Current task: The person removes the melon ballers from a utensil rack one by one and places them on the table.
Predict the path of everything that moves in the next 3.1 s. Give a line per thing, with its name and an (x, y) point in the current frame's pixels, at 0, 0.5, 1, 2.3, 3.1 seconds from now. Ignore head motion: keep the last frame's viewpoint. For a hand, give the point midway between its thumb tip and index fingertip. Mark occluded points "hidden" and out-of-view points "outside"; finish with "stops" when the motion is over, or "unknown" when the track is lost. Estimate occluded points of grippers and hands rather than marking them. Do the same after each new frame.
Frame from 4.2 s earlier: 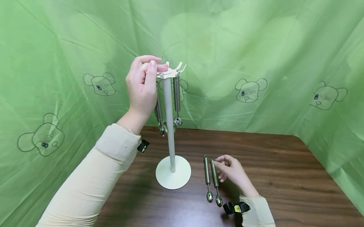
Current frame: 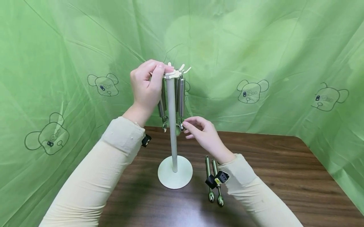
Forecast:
left hand: (165, 66) (164, 64) (163, 64) (160, 63) (154, 61)
right hand: (183, 123) (177, 129) (174, 135) (171, 138) (172, 141)

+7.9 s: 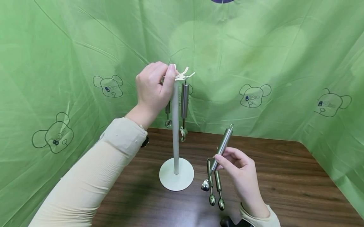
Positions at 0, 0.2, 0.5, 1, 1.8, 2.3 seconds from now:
steel melon baller: (218, 158) (222, 159) (227, 160) (232, 160) (232, 163) (229, 165)
right hand: (217, 156) (220, 157) (225, 159) (231, 157) (231, 160) (228, 161)

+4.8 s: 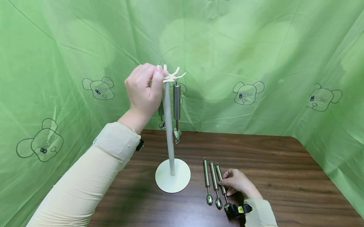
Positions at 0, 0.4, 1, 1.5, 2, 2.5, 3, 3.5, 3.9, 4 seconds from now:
right hand: (221, 184) (224, 177) (220, 168) (216, 155) (214, 138) (207, 125) (196, 121) (186, 120) (180, 111) (180, 108)

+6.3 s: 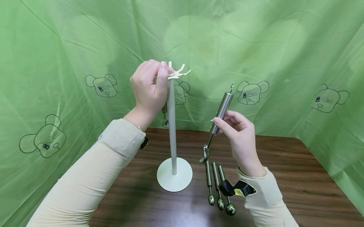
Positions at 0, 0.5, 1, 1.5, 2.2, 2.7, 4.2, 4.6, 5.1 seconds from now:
large steel fruit scoop: (217, 125) (224, 138) (225, 147) (224, 150) (224, 150) (219, 152) (221, 159) (227, 161) (229, 166)
right hand: (216, 117) (224, 132) (226, 141) (224, 144) (223, 145) (218, 147) (219, 151) (225, 154) (226, 157)

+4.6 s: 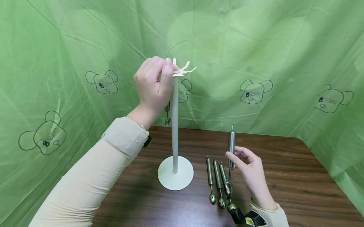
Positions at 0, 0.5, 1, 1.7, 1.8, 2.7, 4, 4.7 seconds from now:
large steel fruit scoop: (230, 161) (232, 165) (233, 167) (230, 170) (230, 170) (232, 175) (234, 183) (234, 184)
right hand: (228, 153) (229, 156) (230, 158) (227, 161) (226, 162) (228, 167) (230, 176) (232, 172)

